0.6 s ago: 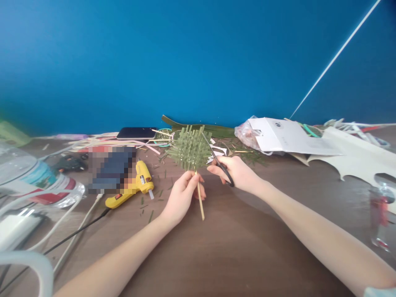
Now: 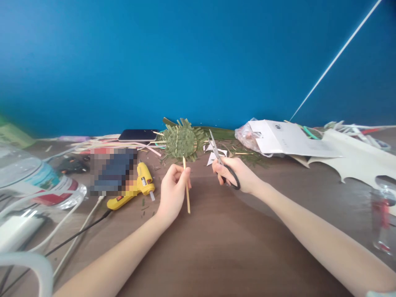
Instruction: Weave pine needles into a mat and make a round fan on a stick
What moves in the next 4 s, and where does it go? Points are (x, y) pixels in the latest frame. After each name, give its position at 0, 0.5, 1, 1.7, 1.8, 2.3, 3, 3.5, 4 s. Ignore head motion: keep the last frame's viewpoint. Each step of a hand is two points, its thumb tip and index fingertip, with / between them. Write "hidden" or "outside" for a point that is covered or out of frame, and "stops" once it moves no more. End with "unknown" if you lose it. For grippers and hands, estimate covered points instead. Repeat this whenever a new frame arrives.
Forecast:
green woven fan on a wooden stick: (182, 142) (181, 142) (187, 145) (190, 148) (190, 148) (190, 153) (189, 152) (195, 152) (194, 150)
black-handled scissors: (220, 161) (217, 164) (211, 168) (211, 168) (211, 168) (211, 169) (211, 168) (216, 164) (215, 163)
left hand: (189, 168)/(186, 178) (190, 168)/(186, 178) (194, 174)/(191, 183) (198, 177)/(194, 185) (199, 177)/(194, 185) (205, 182)/(198, 190) (204, 182)/(197, 190) (204, 182)/(198, 190) (202, 179)/(196, 188)
right hand: (212, 166)/(219, 175) (209, 170)/(216, 177) (202, 178)/(209, 182) (200, 177)/(208, 181) (200, 178)/(208, 182) (200, 177)/(207, 182) (200, 177)/(208, 181) (204, 168)/(215, 178) (203, 169)/(216, 177)

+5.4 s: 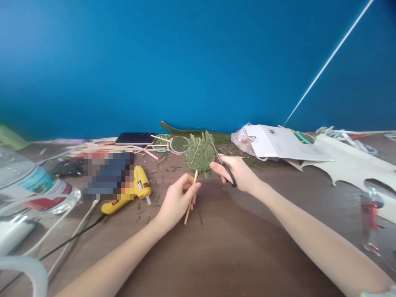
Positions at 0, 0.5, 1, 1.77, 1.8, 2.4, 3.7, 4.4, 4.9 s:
green woven fan on a wooden stick: (200, 155) (201, 154) (204, 157) (204, 155) (204, 155) (206, 158) (207, 161) (206, 163) (208, 167)
black-handled scissors: (220, 161) (223, 158) (227, 159) (228, 158) (228, 158) (229, 159) (231, 161) stops
left hand: (200, 184)/(195, 190) (198, 182)/(194, 189) (198, 184)/(194, 190) (194, 179)/(190, 186) (194, 179)/(190, 186) (191, 181)/(189, 186) (186, 177)/(186, 182) stops
right hand: (208, 165)/(222, 174) (213, 166)/(225, 173) (216, 166)/(231, 173) (219, 167)/(230, 171) (219, 167)/(230, 171) (219, 168)/(232, 171) (221, 172)/(234, 174) (221, 170)/(238, 174) (222, 175)/(235, 176)

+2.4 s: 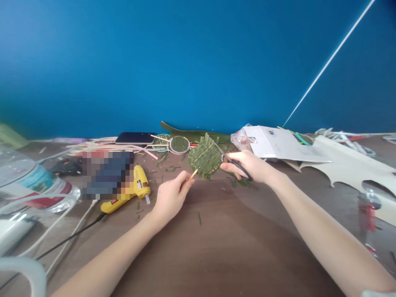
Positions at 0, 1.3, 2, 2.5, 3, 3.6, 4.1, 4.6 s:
green woven fan on a wooden stick: (205, 158) (206, 162) (205, 163) (207, 167) (206, 168) (206, 169) (206, 169) (197, 159)
black-handled scissors: (228, 159) (230, 162) (229, 162) (230, 164) stops
left hand: (190, 180)/(189, 186) (185, 177)/(186, 182) (184, 176)/(185, 182) (184, 176)/(185, 180) (181, 175)/(184, 178) (181, 174)/(184, 177) (181, 175)/(184, 178) (176, 169)/(179, 173)
right hand: (218, 168)/(231, 171) (220, 172)/(232, 174) (220, 170)/(237, 174) (221, 175)/(234, 177) (221, 178)/(234, 176) (220, 178)/(234, 177) (221, 177)/(238, 177) (220, 175)/(232, 179)

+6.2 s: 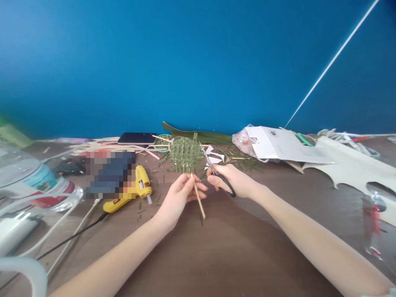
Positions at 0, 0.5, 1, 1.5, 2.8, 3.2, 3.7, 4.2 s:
green woven fan on a wooden stick: (186, 155) (189, 148) (204, 151) (211, 150) (200, 150) (204, 154) (203, 154) (201, 155)
black-handled scissors: (215, 172) (226, 159) (247, 137) (240, 144) (220, 161) stops
left hand: (198, 177)/(198, 182) (187, 169)/(189, 172) (185, 159)/(182, 165) (189, 151)/(191, 155) (197, 154)/(196, 150) (200, 156)/(199, 154) stops
right hand: (205, 178)/(212, 182) (220, 164)/(224, 174) (233, 147)/(235, 149) (225, 150)/(228, 144) (211, 167)/(214, 170) (210, 166)/(220, 169) (210, 167)/(220, 170) (210, 170)/(219, 172)

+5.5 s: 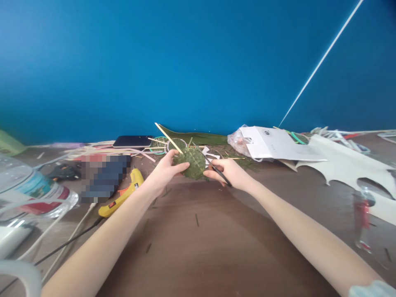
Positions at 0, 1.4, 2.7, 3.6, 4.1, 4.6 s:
left hand: (191, 163)/(186, 155) (192, 165)/(187, 156) (192, 171)/(192, 154) (192, 169)/(188, 152) (190, 166)/(185, 150) (193, 168)/(194, 162)

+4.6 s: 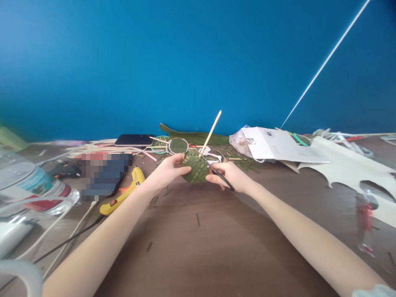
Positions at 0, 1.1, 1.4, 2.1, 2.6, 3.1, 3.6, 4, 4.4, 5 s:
green woven fan on a wooden stick: (196, 168) (196, 171) (196, 171) (186, 160) stops
black-handled scissors: (215, 172) (214, 174) (214, 174) (214, 169) (215, 162) (216, 163) (215, 169) stops
left hand: (195, 168)/(196, 161) (195, 173)/(198, 165) (195, 173)/(198, 165) (186, 160)/(185, 154) (189, 161)/(181, 157) (186, 159)/(180, 156) (187, 159)/(182, 154) stops
right hand: (204, 180)/(215, 180) (204, 184)/(213, 181) (204, 185)/(216, 181) (205, 177)/(211, 178) (206, 171)/(209, 171) (208, 170)/(213, 173) (210, 175)/(215, 180) stops

